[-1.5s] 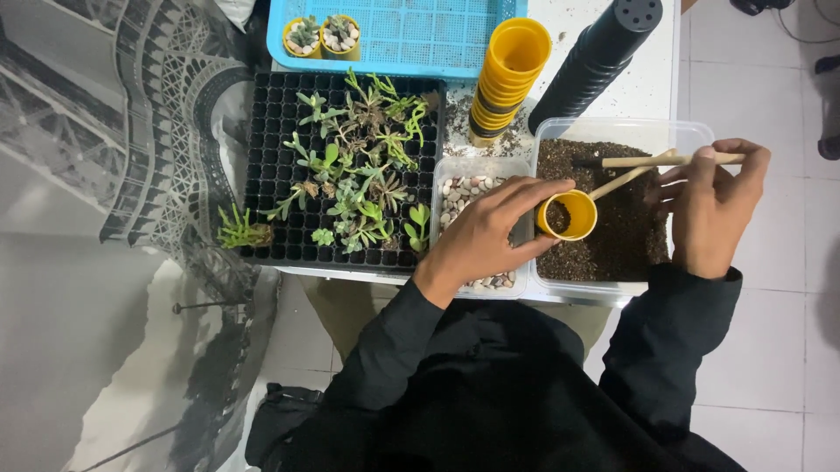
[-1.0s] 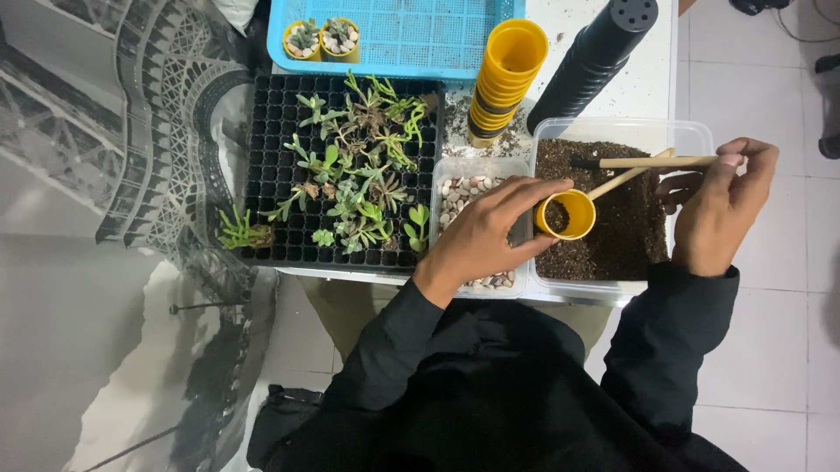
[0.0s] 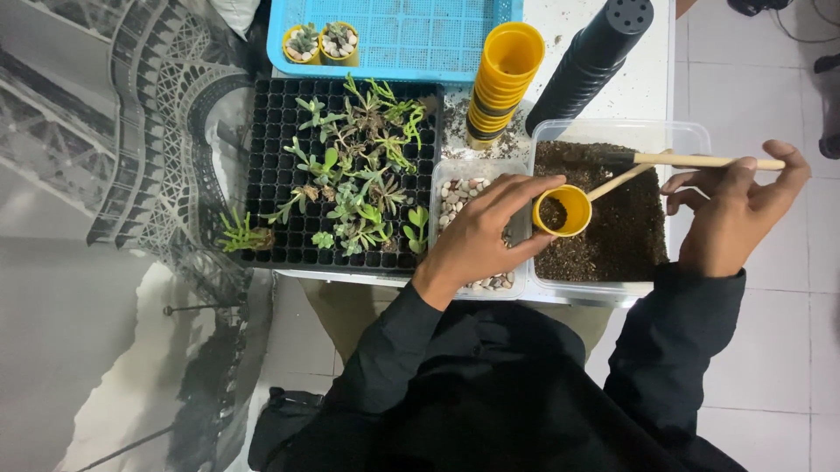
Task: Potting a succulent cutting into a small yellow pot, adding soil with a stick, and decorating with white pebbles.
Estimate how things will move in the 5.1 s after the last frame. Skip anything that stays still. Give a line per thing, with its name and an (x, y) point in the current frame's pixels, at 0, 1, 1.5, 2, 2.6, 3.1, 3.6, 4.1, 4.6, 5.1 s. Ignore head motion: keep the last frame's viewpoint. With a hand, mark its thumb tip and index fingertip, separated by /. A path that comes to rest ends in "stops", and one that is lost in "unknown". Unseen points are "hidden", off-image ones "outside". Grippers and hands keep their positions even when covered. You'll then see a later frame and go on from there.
small yellow pot: (560, 211) (563, 212) (563, 214) (564, 207) (562, 215) (544, 204) (547, 205) (557, 206) (551, 202) (548, 200)
mini shovel with wooden handle: (676, 160) (666, 181) (675, 175) (715, 171) (707, 179) (700, 180) (693, 177) (690, 179) (659, 203) (624, 217)
left hand: (550, 238)/(559, 178) (551, 242)/(552, 160) (551, 241)/(563, 183) (554, 240)/(553, 161) (549, 236)/(563, 181) (545, 234)/(553, 170) (545, 231)/(542, 156) (536, 226)/(558, 170) (535, 222)/(553, 164) (532, 223)/(551, 166)
right hand: (748, 157)/(759, 148) (745, 154)/(790, 128) (695, 169)/(724, 147) (769, 176)/(808, 158) (747, 147)/(817, 122) (737, 149)/(826, 117) (729, 147)/(815, 113) (725, 151)/(820, 111) (687, 172)/(732, 126) (658, 171)/(697, 155)

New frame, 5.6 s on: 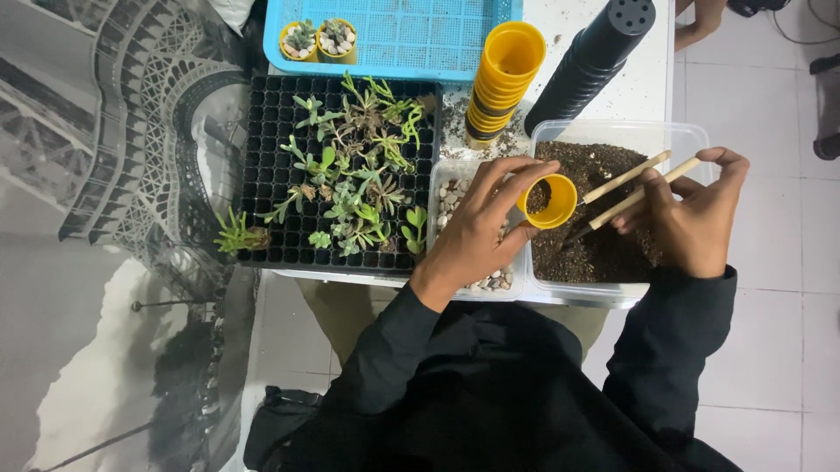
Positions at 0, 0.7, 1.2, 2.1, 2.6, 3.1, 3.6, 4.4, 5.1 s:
small yellow pot: (547, 199) (550, 201) (550, 203) (550, 204) (551, 204) (560, 219) (565, 239) stops
mini shovel with wooden handle: (617, 210) (622, 200) (638, 212) (622, 204) (628, 203) (652, 200) (675, 202) (666, 187) (672, 191)
left hand: (532, 224)/(550, 166) (536, 226)/(553, 165) (540, 228)/(554, 167) (541, 229)/(555, 168) (543, 230)/(556, 168) (553, 246)/(564, 182) (553, 265)/(574, 205) stops
right hand: (647, 170)/(696, 163) (671, 169)/(707, 160) (682, 160)/(703, 136) (666, 166)/(689, 148) (681, 167)/(695, 134) (710, 150)/(743, 116) (739, 156)/(771, 117) (729, 153)/(777, 123) (745, 171)/(746, 151)

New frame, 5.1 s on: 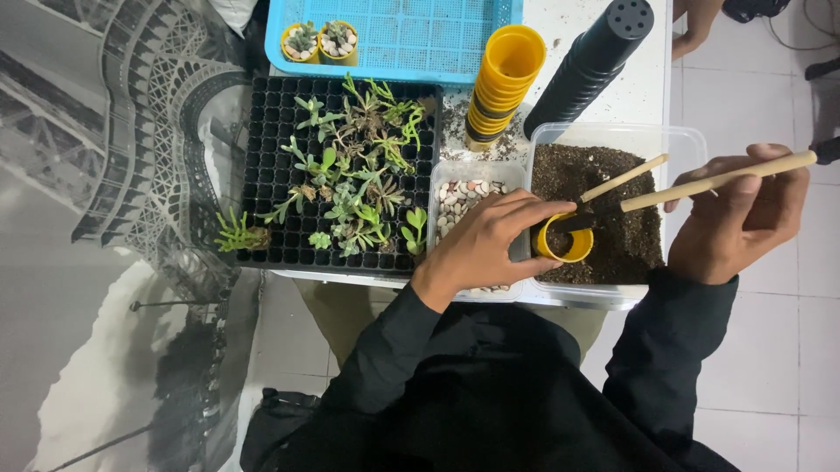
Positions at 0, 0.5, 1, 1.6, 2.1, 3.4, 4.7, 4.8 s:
mini shovel with wooden handle: (672, 194) (692, 199) (724, 200) (721, 218) (710, 212) (691, 215) (632, 216) (630, 214)
right hand: (744, 174)/(745, 155) (774, 180)/(767, 166) (824, 203)/(805, 179) (832, 201)/(779, 194) (816, 183)/(810, 158) (761, 156)/(804, 135) (670, 172)/(697, 155) (667, 168)/(698, 156)

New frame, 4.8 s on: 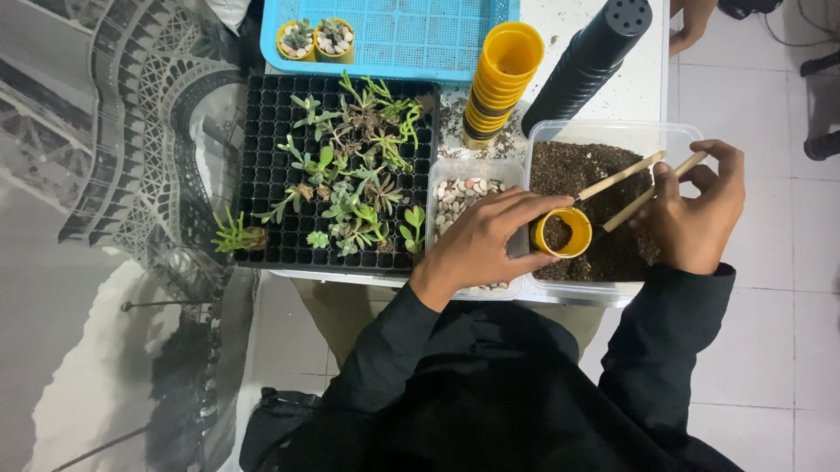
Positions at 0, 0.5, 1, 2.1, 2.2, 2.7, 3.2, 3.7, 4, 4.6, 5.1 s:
mini shovel with wooden handle: (627, 211) (626, 212) (646, 208) (659, 194) (659, 191) (657, 187) (647, 177) (656, 183) (686, 181) (684, 178) (756, 171)
right hand: (663, 164)/(694, 152) (680, 171)/(681, 143) (706, 163)/(718, 128) (735, 153)/(755, 129) (734, 153)/(760, 130) (706, 161)/(741, 123) (624, 181)/(633, 163) (641, 198)/(634, 180) (667, 190)/(659, 175) (676, 178)/(679, 159) (765, 166)/(763, 157)

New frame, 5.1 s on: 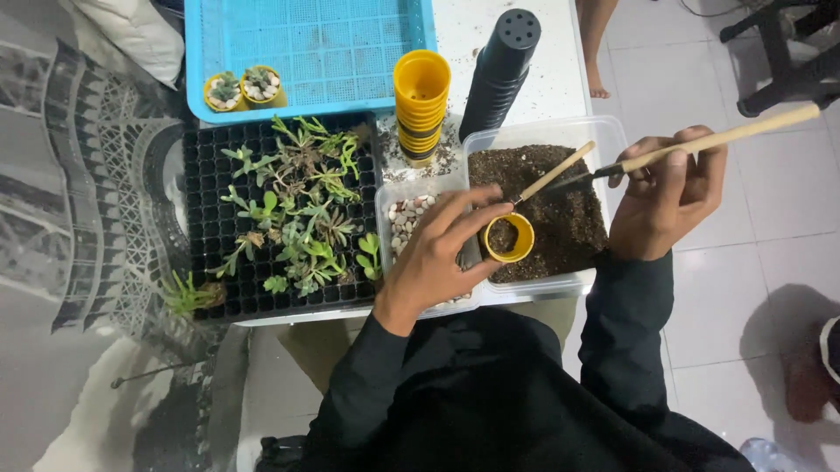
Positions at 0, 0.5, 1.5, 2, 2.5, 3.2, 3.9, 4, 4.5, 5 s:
small yellow pot: (508, 237) (510, 237) (509, 237) (509, 236) (510, 236) (509, 237) (505, 231) (505, 231) (504, 231) (503, 221)
mini shovel with wooden handle: (667, 152) (618, 157) (631, 166) (639, 166) (648, 177) (597, 174) (570, 199) (564, 204) (573, 197) (589, 187)
right hand: (673, 147)/(671, 138) (612, 136)/(750, 105) (685, 142)/(758, 112) (692, 144)/(765, 115) (689, 131)/(781, 116) (630, 146)/(668, 95) (601, 161)/(624, 117) (586, 167)/(597, 131) (601, 160)/(623, 121) (623, 144)/(658, 103)

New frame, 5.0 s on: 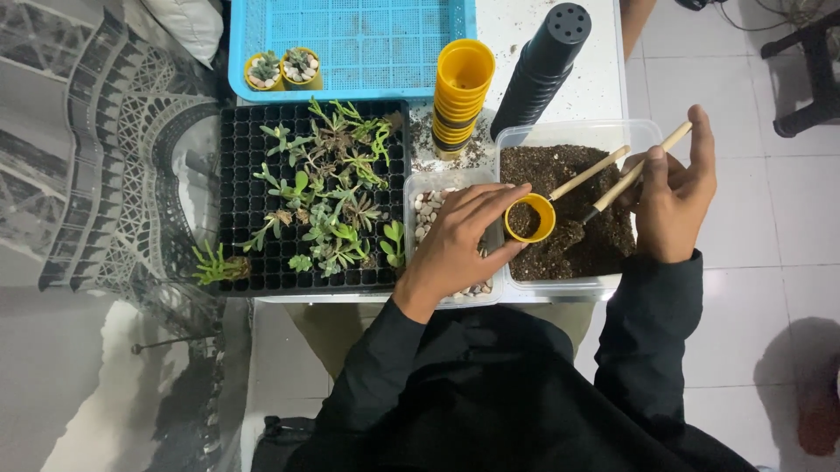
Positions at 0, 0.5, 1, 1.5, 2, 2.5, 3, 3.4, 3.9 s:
mini shovel with wooden handle: (617, 190) (626, 187) (634, 179) (646, 181) (645, 181) (634, 188) (686, 180) (650, 187) (622, 188)
right hand: (657, 148)/(696, 109) (670, 141)/(711, 103) (687, 135)/(742, 100) (708, 167)/(713, 130) (709, 169)/(719, 127) (692, 175)/(708, 126) (762, 170)/(805, 136) (705, 144)/(757, 112) (661, 149)/(690, 125)

